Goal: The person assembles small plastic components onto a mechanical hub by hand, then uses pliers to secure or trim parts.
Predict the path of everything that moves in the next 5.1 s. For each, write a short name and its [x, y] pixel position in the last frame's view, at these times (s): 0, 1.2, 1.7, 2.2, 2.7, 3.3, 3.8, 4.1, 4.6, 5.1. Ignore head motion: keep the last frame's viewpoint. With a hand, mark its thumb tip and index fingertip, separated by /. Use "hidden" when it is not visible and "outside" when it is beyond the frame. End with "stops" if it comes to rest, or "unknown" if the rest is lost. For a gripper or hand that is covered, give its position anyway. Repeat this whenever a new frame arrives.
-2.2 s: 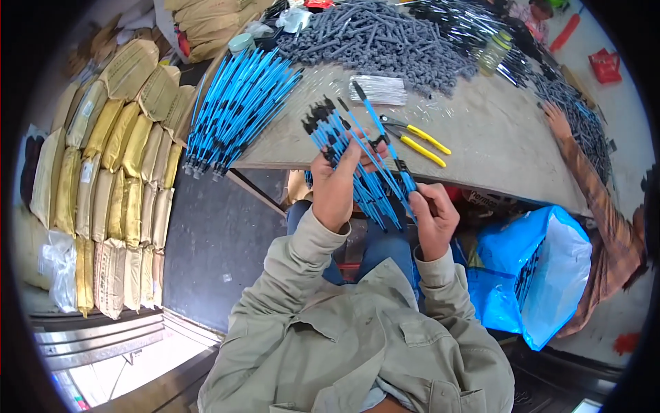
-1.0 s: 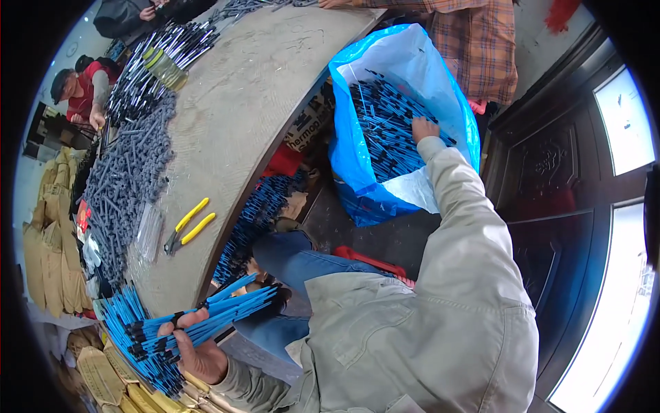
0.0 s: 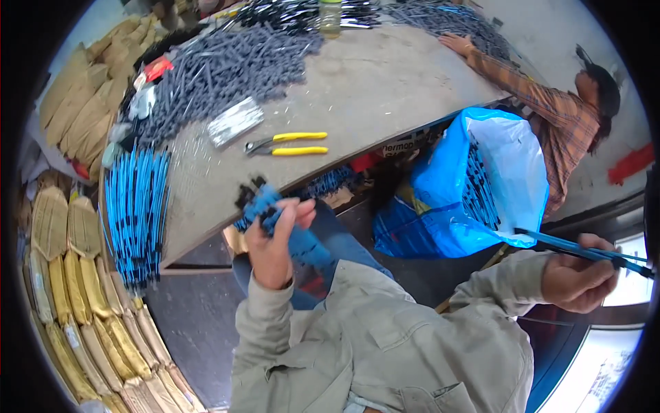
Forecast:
bundle of blue umbrella ribs: [284, 227] [256, 237] [271, 229] [272, 234] [242, 246] [231, 247] [245, 222] [242, 205] [238, 198] [235, 200]
single blue umbrella rib: [583, 251] [271, 215] hidden hidden hidden hidden hidden hidden hidden hidden
yellow-handled pliers: [286, 145] [286, 145] [286, 145] [286, 145] [286, 145] [286, 145] [284, 142] [293, 132] [299, 126] [299, 126]
left hand: [289, 209]/[294, 200] [270, 229]/[268, 213] [298, 238]/[294, 223] [301, 235]/[296, 225] [251, 246]/[251, 232] [272, 279]/[267, 255] [273, 242]/[271, 222] [268, 224]/[267, 206] [241, 203]/[256, 190] [248, 206]/[252, 191]
right hand: [602, 242]/[609, 234] [302, 213]/[297, 195] [279, 238]/[271, 224] [275, 227]/[258, 205] [303, 240]/[267, 276] [316, 232]/[261, 258] [264, 137]/[251, 133] [298, 142]/[281, 123] [241, 114]/[240, 113] [260, 157]/[248, 156]

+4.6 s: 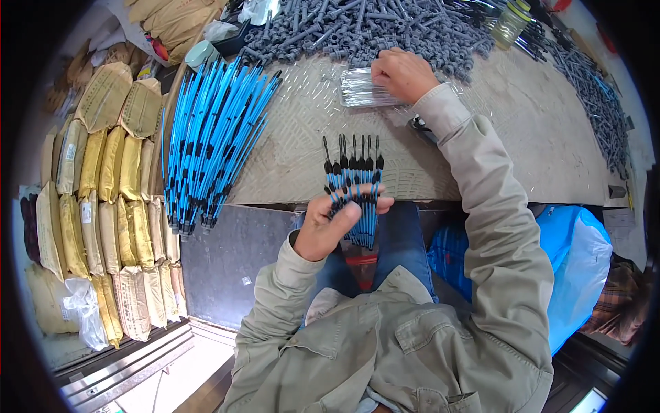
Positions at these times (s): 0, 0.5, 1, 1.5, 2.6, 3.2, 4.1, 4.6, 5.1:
thin metal wire: hidden hidden [376, 185] [367, 186] [361, 194] [354, 196] [348, 190] [344, 184] [339, 191]
left hand: [362, 207]/[377, 190] [366, 211]/[373, 189] [366, 214]/[370, 191] [368, 212]/[371, 187] [361, 215]/[365, 193] [366, 219]/[368, 201] [378, 218]/[381, 199] stops
right hand: [379, 77]/[379, 75] [414, 171]/[405, 165] [413, 197]/[398, 181] [403, 191]/[390, 181] [391, 199]/[385, 187] [392, 207]/[379, 189] [374, 79]/[375, 79] [412, 145]/[410, 137] [432, 181]/[407, 158]

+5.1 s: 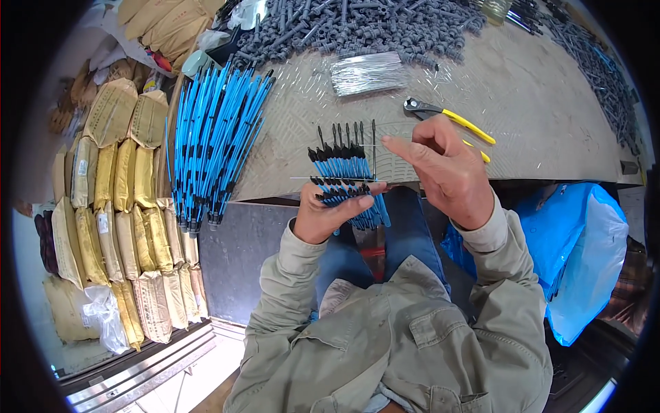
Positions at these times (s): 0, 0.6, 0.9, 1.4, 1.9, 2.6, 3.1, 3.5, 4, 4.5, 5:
bundle of blue umbrella ribs: [346, 180] [348, 177] [350, 176] [348, 178] [350, 176] [347, 177] [347, 178] [350, 182] [345, 180] [340, 188] [335, 191]
thin metal wire: [332, 179] [336, 177] [338, 177] [337, 182] [342, 184] [337, 184] [339, 183] [346, 186] [347, 197] [336, 202] [317, 202]
thin metal wire: [371, 144] [370, 141] [371, 141] [361, 152] [361, 152] [351, 149] [347, 148] [344, 151] [338, 159] stops
left hand: [370, 202]/[376, 185] [373, 202]/[377, 183] [373, 203]/[377, 184] [370, 205]/[374, 177] [369, 206]/[371, 177] [367, 208]/[370, 178] [370, 207]/[374, 182] [372, 211]/[378, 190] [369, 220]/[378, 198] [363, 223]/[370, 201] [360, 225]/[366, 204]
right hand: [424, 161]/[393, 139] [421, 164]/[383, 138] [412, 162]/[387, 141] [375, 163]/[363, 148] [369, 163]/[360, 148] [358, 158]/[355, 148] [348, 161]/[351, 143] [343, 163]/[342, 146] [353, 168]/[338, 152] [345, 167]/[334, 154] [349, 166]/[338, 158]

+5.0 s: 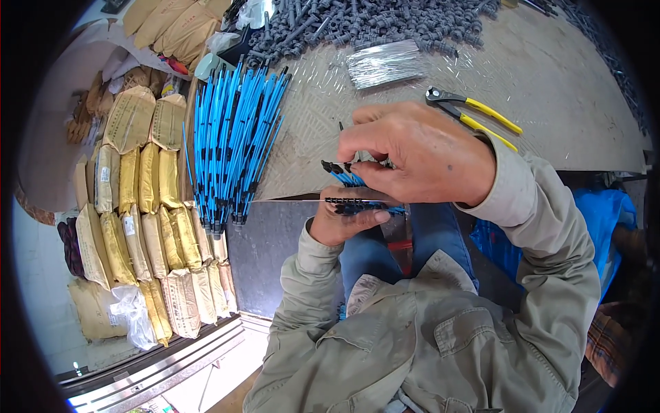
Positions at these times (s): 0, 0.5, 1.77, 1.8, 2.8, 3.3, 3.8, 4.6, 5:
bundle of blue umbrella ribs: [359, 190] [354, 191] [382, 188] [381, 189] [381, 208] [380, 208] [383, 205] stops
thin metal wire: [340, 201] [355, 205] [393, 227] [393, 229] [381, 223] [389, 234] [397, 247] [396, 257] [402, 254]
thin metal wire: [356, 163] [348, 167] [399, 191] [399, 193] [383, 193] [390, 211] [396, 225] [387, 241] [393, 237]
left hand: [385, 224]/[391, 203] [385, 222]/[387, 201] [394, 227]/[406, 210] [394, 229]/[406, 214] [343, 275]/[343, 210] [364, 205]/[393, 169] [366, 188]/[396, 166] [359, 201]/[395, 166] [368, 190]/[395, 164]
right hand: [370, 165]/[358, 157] [351, 173]/[345, 162] [389, 181]/[360, 158] [388, 181]/[359, 159] [376, 164]/[354, 133] [377, 147]/[356, 123] [396, 47]/[397, 47] [422, 125]/[409, 120] [409, 118]/[399, 116]

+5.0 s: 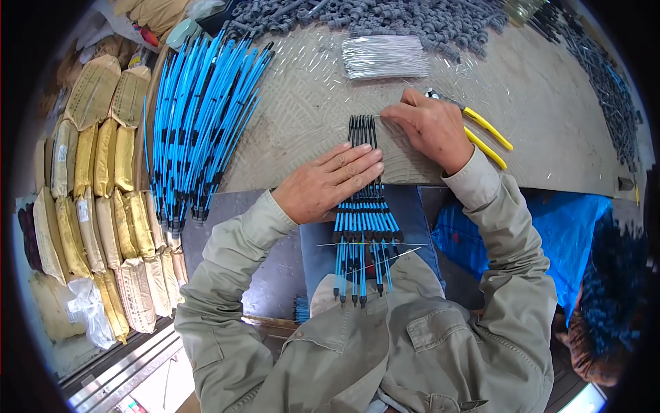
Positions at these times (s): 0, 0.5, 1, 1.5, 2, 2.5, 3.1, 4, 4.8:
bundle of blue umbrella ribs: [364, 209] [371, 212] [373, 210] [370, 210] [361, 250] [360, 236] [370, 214] [364, 215] [443, 236]
thin metal wire: [371, 244] [395, 241] [396, 242] [387, 226] hidden hidden hidden hidden hidden
left hand: [346, 191]/[380, 166] [341, 207]/[382, 168] [346, 214]/[384, 167] [357, 219]/[386, 172] [351, 217]/[380, 175] [358, 209]/[375, 167] [374, 212]/[376, 167] [369, 214]/[382, 173] [446, 227]/[452, 198]
right hand: [400, 119]/[389, 115] [387, 117]/[385, 114] [385, 118]/[385, 113] [393, 126]/[395, 117] [352, 255]/[353, 233] [354, 234]/[354, 218] [402, 224]/[430, 198] [344, 209]/[338, 186] [460, 232]/[431, 172]

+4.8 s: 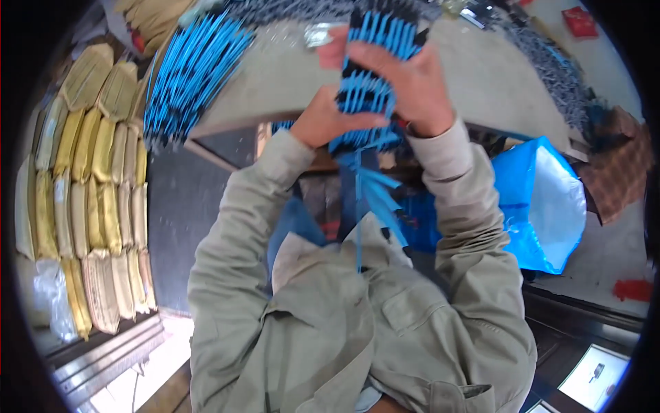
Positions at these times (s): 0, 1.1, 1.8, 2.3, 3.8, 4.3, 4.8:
bundle of blue umbrella ribs: [369, 103] [356, 175] [367, 172] [362, 163] [374, 179] [369, 184] [367, 182]
gray plastic hub: hidden hidden hidden hidden [320, 71] [337, 144] [340, 143]
left hand: [378, 120]/[380, 100] [359, 197]/[363, 187] [341, 155]/[342, 139] [341, 137]/[344, 136] [315, 68]/[320, 55] [321, 134]/[331, 130] [328, 136]/[335, 131]
right hand: [357, 45]/[339, 32] [348, 156]/[337, 148] [359, 160]/[350, 150] [350, 161]/[343, 149] [362, 171]/[357, 160] [356, 178]/[349, 166] [355, 174]/[347, 166]

